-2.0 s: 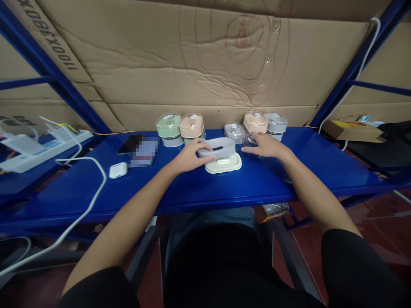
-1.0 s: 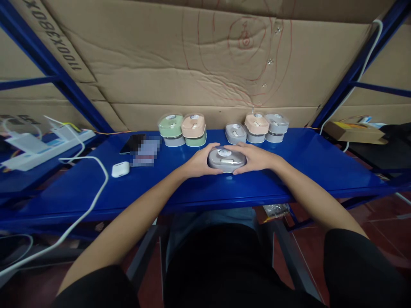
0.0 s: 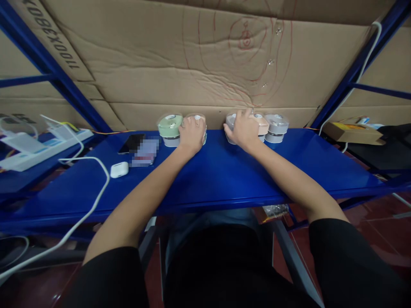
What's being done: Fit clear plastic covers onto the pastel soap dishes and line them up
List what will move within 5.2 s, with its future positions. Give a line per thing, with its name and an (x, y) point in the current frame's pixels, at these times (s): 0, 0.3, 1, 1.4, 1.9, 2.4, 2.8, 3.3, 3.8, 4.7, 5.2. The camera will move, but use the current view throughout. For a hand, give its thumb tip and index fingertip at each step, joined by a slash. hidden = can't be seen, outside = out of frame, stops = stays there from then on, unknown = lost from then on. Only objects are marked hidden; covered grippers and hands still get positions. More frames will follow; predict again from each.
peach soap dish insert: (196, 126) (207, 132) (222, 164) (221, 156) (208, 147) (224, 166) (220, 163) (219, 163) (219, 164) (220, 162) (215, 147)
clear plastic cover: (196, 120) (207, 125) (231, 146) (250, 140) (249, 148) (229, 150) (221, 160) (220, 160) (220, 160) (221, 159) (216, 142)
left hand: (204, 136)/(202, 122) (204, 143)/(211, 128) (220, 176)/(220, 146) (214, 162)/(215, 162) (209, 160)/(204, 154) (223, 180)/(218, 147) (219, 179)/(213, 143) (220, 179)/(213, 148) (221, 179)/(216, 153) (220, 177)/(216, 148) (218, 157)/(206, 144)
right hand: (219, 121)/(233, 115) (233, 128)/(236, 123) (230, 160)/(226, 139) (241, 149)/(243, 133) (244, 159)/(245, 144) (228, 168)/(222, 139) (218, 176)/(212, 151) (217, 176)/(211, 153) (218, 176)/(211, 153) (221, 174)/(214, 151) (240, 137)/(241, 138)

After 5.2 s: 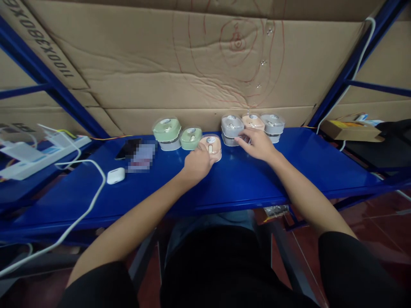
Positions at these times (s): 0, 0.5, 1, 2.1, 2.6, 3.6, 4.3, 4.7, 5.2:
clear plastic cover: (211, 145) (208, 137) stops
green soap dish insert: (190, 139) (186, 139) (191, 157) (218, 162) (199, 150) (216, 168) (215, 169) (215, 170) (205, 155)
clear plastic cover: (191, 133) (191, 143) (192, 153) (245, 145) (243, 150) (218, 163) (216, 165) (216, 166) (205, 148)
cream soap dish base: hidden hidden hidden (220, 174) (220, 174) (220, 174) (223, 178) (225, 181) hidden
left hand: (215, 160)/(203, 147) (206, 145)/(204, 129) (202, 161)/(188, 147) (218, 171)/(220, 165) (203, 158)/(196, 157) (221, 183)/(213, 148) (217, 185)/(214, 153) (217, 185)/(215, 158) (205, 165)/(194, 139)
right hand: (234, 139)/(236, 140) (230, 141)/(234, 144) (226, 149)/(228, 148) (235, 151)/(239, 145) (240, 159)/(242, 147) (216, 179)/(207, 155) (215, 180)/(207, 156) (217, 181)/(207, 156) (235, 140)/(225, 138)

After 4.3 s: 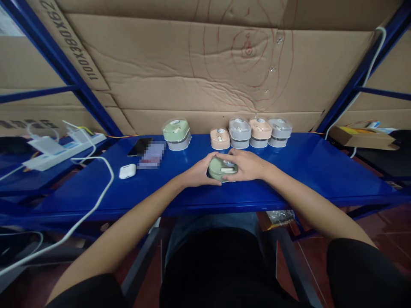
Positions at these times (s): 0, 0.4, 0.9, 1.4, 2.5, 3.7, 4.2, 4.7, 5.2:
green soap dish insert: (222, 169) (222, 170) (213, 154) (219, 129) stops
clear plastic cover: (223, 165) (224, 166) (213, 148) (219, 123) stops
green soap dish insert: (176, 132) (176, 132) (176, 132) (176, 132) (226, 164) (202, 149) (228, 169) stops
clear plastic cover: (176, 126) (176, 126) (176, 126) (176, 126) (226, 160) (253, 155) (243, 150) (228, 164) (226, 165)
left hand: (223, 185)/(222, 154) (224, 186)/(222, 159) (212, 165)/(203, 140) (226, 130)/(209, 124) (225, 177)/(226, 149) (205, 160)/(202, 153) (225, 186)/(226, 154) (228, 186)/(221, 146) (228, 185)/(224, 147)
right hand: (222, 180)/(214, 156) (223, 181)/(214, 156) (243, 141)/(233, 139) (262, 121)/(256, 134) (226, 180)/(220, 144) (251, 167)/(248, 149) (239, 164)/(235, 138) (229, 182)/(217, 157) (228, 182)/(215, 158)

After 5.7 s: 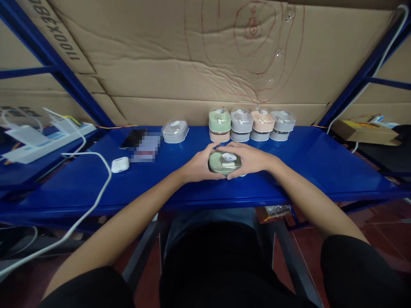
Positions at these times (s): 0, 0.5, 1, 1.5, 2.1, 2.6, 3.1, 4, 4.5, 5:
green soap dish insert: (224, 163) (193, 144) (199, 132) stops
clear plastic cover: (225, 159) (193, 138) (198, 126) stops
gray soap dish insert: (175, 133) (175, 133) (175, 135) (176, 138) (227, 163) (229, 158) (210, 147) (231, 159) (227, 165) (228, 164)
clear plastic cover: (175, 127) (175, 127) (175, 130) (175, 132) (229, 158) (250, 142) (249, 143) (252, 137) (237, 147) (229, 160)
cream soap dish base: hidden hidden hidden hidden (235, 177) (232, 169) stops
left hand: (225, 178)/(223, 143) (203, 152)/(183, 137) (194, 134)/(183, 120) (184, 144)/(179, 135) (230, 178)/(224, 144) (226, 169)/(230, 159) (208, 156)/(207, 151) (229, 172)/(226, 160) (223, 177)/(218, 158) (226, 179)/(219, 141)
right hand: (226, 179)/(213, 150) (237, 141)/(233, 145) (233, 146)/(230, 149) (232, 149)/(230, 152) (226, 176)/(218, 143) (242, 148)/(243, 141) (242, 153)/(245, 144) (242, 146)/(247, 135) (233, 161)/(229, 138) (229, 177)/(218, 150)

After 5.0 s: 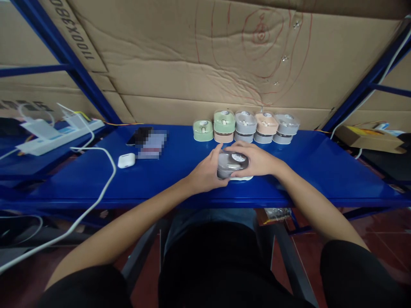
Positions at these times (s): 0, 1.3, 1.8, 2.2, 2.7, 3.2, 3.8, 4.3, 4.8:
gray soap dish insert: (245, 124) (245, 124) (241, 124) (220, 123) stops
clear plastic cover: (245, 118) (245, 118) (241, 118) (220, 117) stops
peach soap dish insert: (224, 138) (224, 138) (219, 138) (200, 137) stops
clear plastic cover: (224, 134) (224, 134) (219, 135) (200, 133) stops
green soap dish insert: (224, 123) (224, 123) (220, 123) (199, 122) stops
clear plastic cover: (224, 116) (224, 116) (220, 116) (199, 116) stops
green soap dish insert: (203, 132) (203, 132) (200, 137) (179, 136) stops
clear plastic cover: (203, 126) (203, 126) (200, 133) (179, 132) stops
gray soap dish insert: (231, 164) (196, 115) (199, 124) (190, 123) (175, 121) stops
clear plastic cover: (233, 160) (196, 111) (199, 117) (190, 116) (175, 115) stops
gray soap dish insert: (287, 126) (287, 126) (282, 126) (263, 127) (261, 127) (254, 130) (235, 161) (236, 159) (209, 149)
clear plastic cover: (287, 120) (287, 120) (282, 120) (263, 120) (261, 121) (254, 123) (237, 156) (263, 138) (262, 151)
cream soap dish base: hidden hidden hidden hidden hidden (253, 136) (246, 153) (239, 169) (239, 169)
gray soap dish with cover: (244, 138) (244, 138) (240, 138) (220, 137) stops
peach soap dish with cover: (266, 123) (266, 123) (261, 124) (242, 123) stops
gray soap dish with cover: (263, 138) (263, 138) (259, 139) (240, 139) stops
gray soap dish with cover: (283, 139) (283, 139) (278, 139) (260, 140) (260, 133) stops
left hand: (228, 179)/(223, 142) (203, 121)/(186, 114) (195, 113)/(189, 117) unknown
right hand: (232, 177)/(221, 151) (310, 106)/(293, 112) (298, 115)/(284, 120) (268, 122)/(268, 121) (258, 138)/(262, 118) (257, 140)/(261, 119) (235, 178)/(226, 149) (258, 146)/(260, 139) (263, 165)/(260, 147)

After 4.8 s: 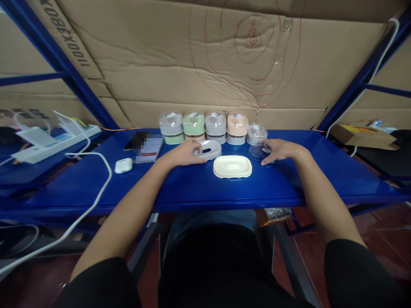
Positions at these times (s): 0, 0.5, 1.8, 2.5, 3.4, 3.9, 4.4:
gray soap dish insert: (207, 151) (234, 162) (233, 163) (283, 135) (275, 134) stops
clear plastic cover: (259, 151) (259, 152) (234, 159) (283, 131) (275, 130) stops
left hand: (207, 161)/(202, 155) (230, 177)/(229, 165) (232, 179)/(229, 143) (229, 171)/(228, 148) (229, 172)/(229, 154) stops
right hand: (261, 165)/(257, 147) (260, 164)/(257, 147) (234, 176)/(225, 149) (274, 144)/(290, 133) (268, 139)/(279, 129) unknown

